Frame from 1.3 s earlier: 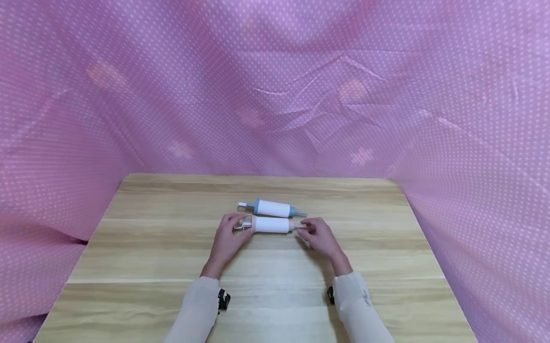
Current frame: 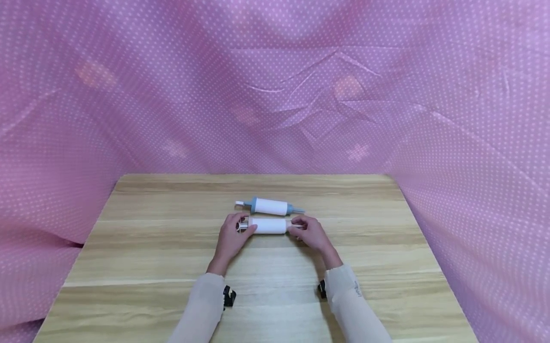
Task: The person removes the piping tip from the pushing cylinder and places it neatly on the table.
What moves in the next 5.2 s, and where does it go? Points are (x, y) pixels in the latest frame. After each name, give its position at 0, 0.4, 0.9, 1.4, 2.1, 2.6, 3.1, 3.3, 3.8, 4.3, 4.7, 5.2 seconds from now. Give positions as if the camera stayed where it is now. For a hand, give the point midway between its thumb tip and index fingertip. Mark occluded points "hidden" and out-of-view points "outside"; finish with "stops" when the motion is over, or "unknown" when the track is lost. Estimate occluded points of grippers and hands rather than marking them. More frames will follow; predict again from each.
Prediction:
white piping cylinder with pink plunger: (264, 226) (264, 227) (265, 227) (265, 230) (263, 226) (264, 219) stops
pink screw collar ring: (289, 226) (289, 225) (291, 225) (292, 227) (291, 223) (292, 218) (293, 212) stops
slender pink piping tip: (297, 226) (298, 225) (300, 224) (303, 226) (300, 223) (301, 217) (303, 212) stops
left hand: (249, 220) (248, 220) (247, 221) (247, 224) (243, 220) (245, 214) (245, 208) stops
right hand: (285, 226) (286, 225) (286, 223) (287, 224) (285, 221) (286, 214) (286, 209) (285, 208) (286, 205) (288, 210) stops

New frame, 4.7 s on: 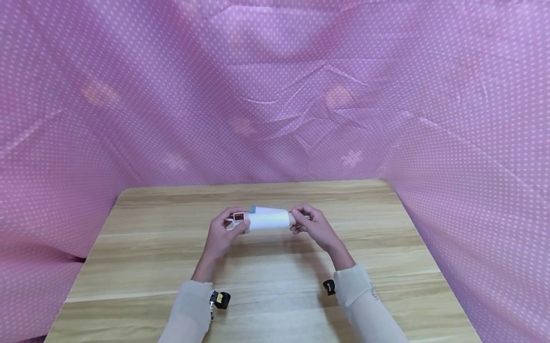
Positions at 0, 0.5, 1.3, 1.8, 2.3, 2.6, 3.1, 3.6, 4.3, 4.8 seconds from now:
white piping cylinder with pink plunger: (263, 221) (262, 220) (262, 220) (261, 219) (264, 220) (263, 221) (262, 220) (263, 220) (260, 219) (252, 224)

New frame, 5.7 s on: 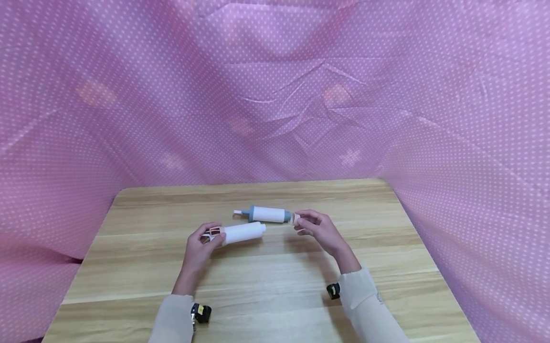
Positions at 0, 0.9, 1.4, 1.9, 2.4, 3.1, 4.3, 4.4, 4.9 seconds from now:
white piping cylinder with pink plunger: (237, 233) (231, 240) (227, 242) (225, 242) (222, 237) stops
pink screw collar ring: (296, 220) (299, 222) (300, 223) (299, 222) (300, 221) (297, 217) (290, 216) (289, 217) (283, 217)
left hand: (219, 228) (214, 235) (210, 236) (209, 236) (206, 233) (214, 224) (239, 223) (241, 222) (246, 220)
right hand: (293, 218) (295, 220) (295, 220) (296, 220) (296, 219) (294, 215) (287, 214) (285, 214) (281, 216)

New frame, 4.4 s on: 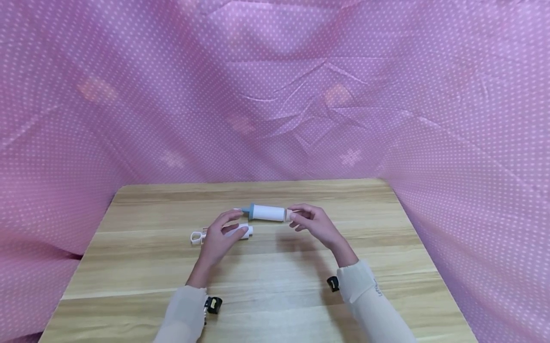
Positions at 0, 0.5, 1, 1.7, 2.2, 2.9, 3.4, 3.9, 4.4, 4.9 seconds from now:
pink screw collar ring: (289, 215) (283, 216) (276, 217) (271, 225) (269, 229) (269, 229) (269, 230) (265, 224) stops
left hand: (241, 220) (246, 219) (253, 219) (260, 223) (262, 226) (263, 228) (265, 229) (260, 224) stops
right hand: (286, 212) (281, 215) (274, 216) (269, 223) (266, 227) (265, 227) (266, 227) (266, 226) (270, 227) (274, 225)

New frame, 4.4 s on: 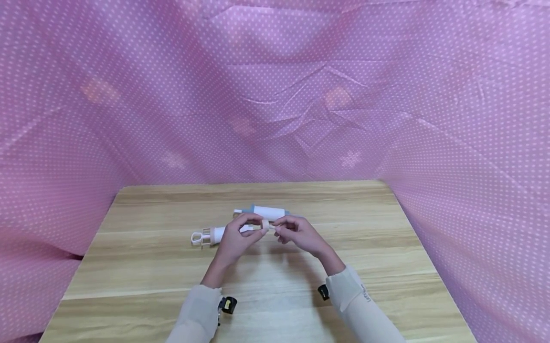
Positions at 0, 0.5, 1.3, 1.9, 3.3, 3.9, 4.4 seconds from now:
right hand: (271, 228) (275, 226) (279, 224) (282, 222) (279, 223) stops

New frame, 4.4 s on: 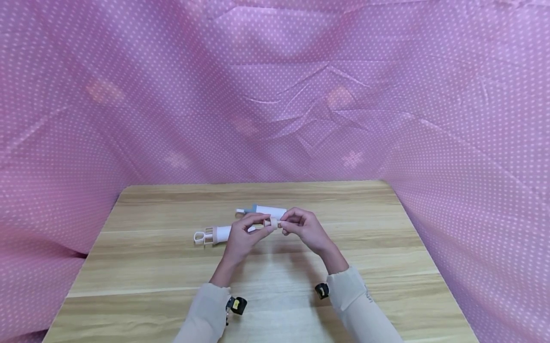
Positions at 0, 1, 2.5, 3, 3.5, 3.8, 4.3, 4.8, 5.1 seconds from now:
pink screw collar ring: (274, 222) (275, 222) (277, 222) (281, 220) (287, 220) (293, 220) (299, 220) (302, 223) (302, 225)
slender pink piping tip: (277, 222) (268, 223) (268, 223) (270, 221) (273, 220) (274, 220) (277, 223) (282, 228) (283, 232)
right hand: (277, 223) (275, 222) (274, 219) (277, 218) (283, 217) (287, 217) (291, 217) (295, 219) (294, 222)

